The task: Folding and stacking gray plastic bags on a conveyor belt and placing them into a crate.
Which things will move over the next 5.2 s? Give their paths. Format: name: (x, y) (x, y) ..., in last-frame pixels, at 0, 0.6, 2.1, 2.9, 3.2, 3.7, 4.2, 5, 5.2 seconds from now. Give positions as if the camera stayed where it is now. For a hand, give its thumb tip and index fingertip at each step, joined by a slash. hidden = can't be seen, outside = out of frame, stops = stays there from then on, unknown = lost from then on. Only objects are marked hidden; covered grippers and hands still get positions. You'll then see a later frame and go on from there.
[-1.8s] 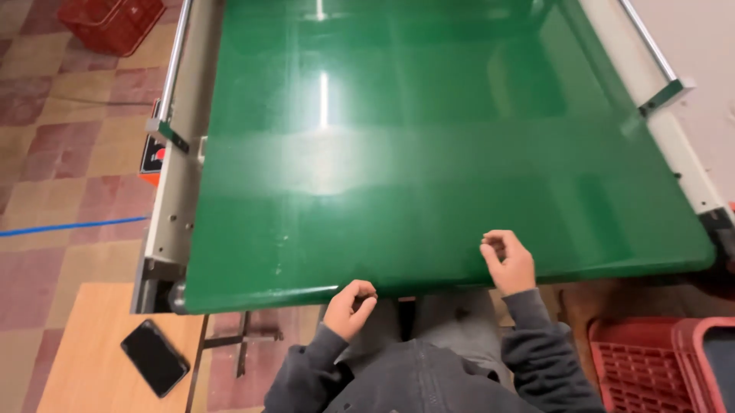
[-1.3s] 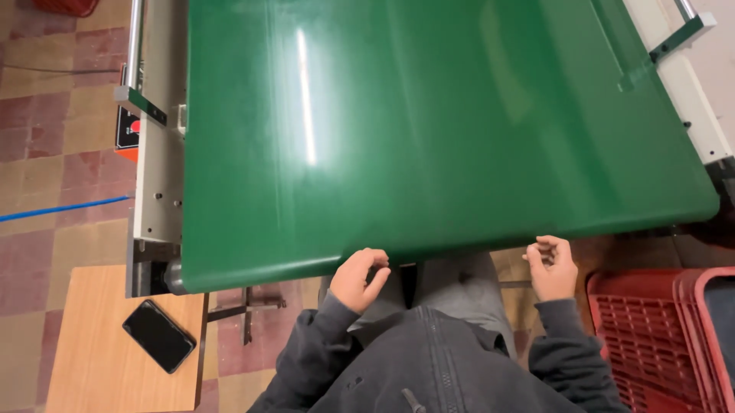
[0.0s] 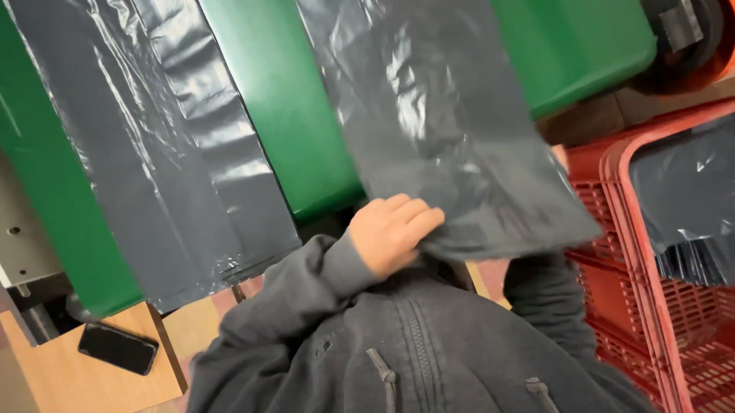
gray plastic bag: (436, 109) (395, 46) (430, 57) (437, 61) (414, 64) (407, 82) (388, 85) stops
gray plastic bag: (161, 132) (161, 132) (161, 132) (161, 132) (161, 132) (161, 132) (125, 111) (151, 109) (176, 102)
left hand: (423, 233)/(438, 211) (313, 20)/(300, 0) (377, 135)/(358, 101) (397, 62)/(377, 69) (392, 65)/(379, 63) (291, 178)/(261, 135) (204, 201)/(175, 153) (175, 219)/(168, 194) (176, 232)/(174, 222)
right hand: (533, 189)/(533, 163) (467, 2)/outside (483, 82)/(468, 54) (466, 76)/(461, 75) (413, 72)/(414, 63) (377, 91)/(395, 39) (271, 158)/(217, 140) (264, 179)/(263, 169) (322, 160)/(316, 152)

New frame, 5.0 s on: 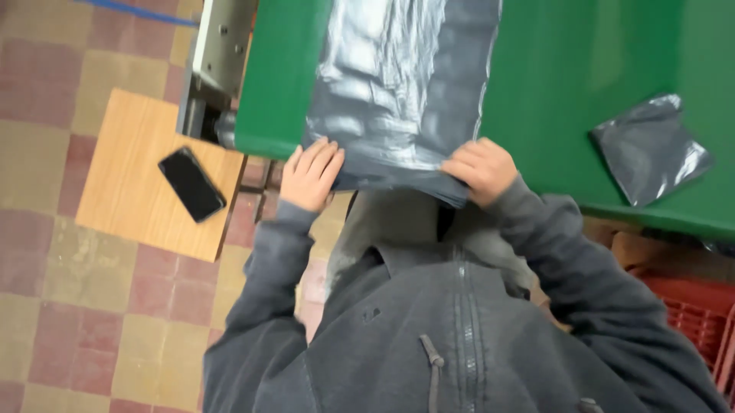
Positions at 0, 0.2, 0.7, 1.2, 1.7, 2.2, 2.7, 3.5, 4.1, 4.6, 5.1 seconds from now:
gray plastic bag: (650, 150) (650, 150) (650, 150) (650, 150) (650, 150) (650, 150) (650, 150) (687, 138) (651, 122) outside outside
gray plastic bag: (404, 75) (436, 78) (443, 82) (438, 80) (425, 86) (431, 105) (443, 123) (649, 137) (632, 125) (687, 180) outside
left hand: (331, 175)/(341, 151) (339, 187)/(344, 177) (373, 58)/(364, 58) (406, 69)/(399, 56) (332, 50)/(352, 50) (375, 161)/(363, 159) (411, 108)/(387, 114) (590, 108)/(579, 100) (606, 94)/(589, 78) (669, 164)/(700, 146) (644, 200)/(682, 184)
right hand: (447, 177)/(443, 167) (498, 184)/(498, 174) (497, 30)/(511, 22) (484, 44)/(491, 25) (496, 116)/(487, 111) (406, 161)/(392, 137) (458, 151)/(457, 145) (643, 150)/(688, 140) (652, 135)/(704, 120) (679, 169)/(721, 132) outside

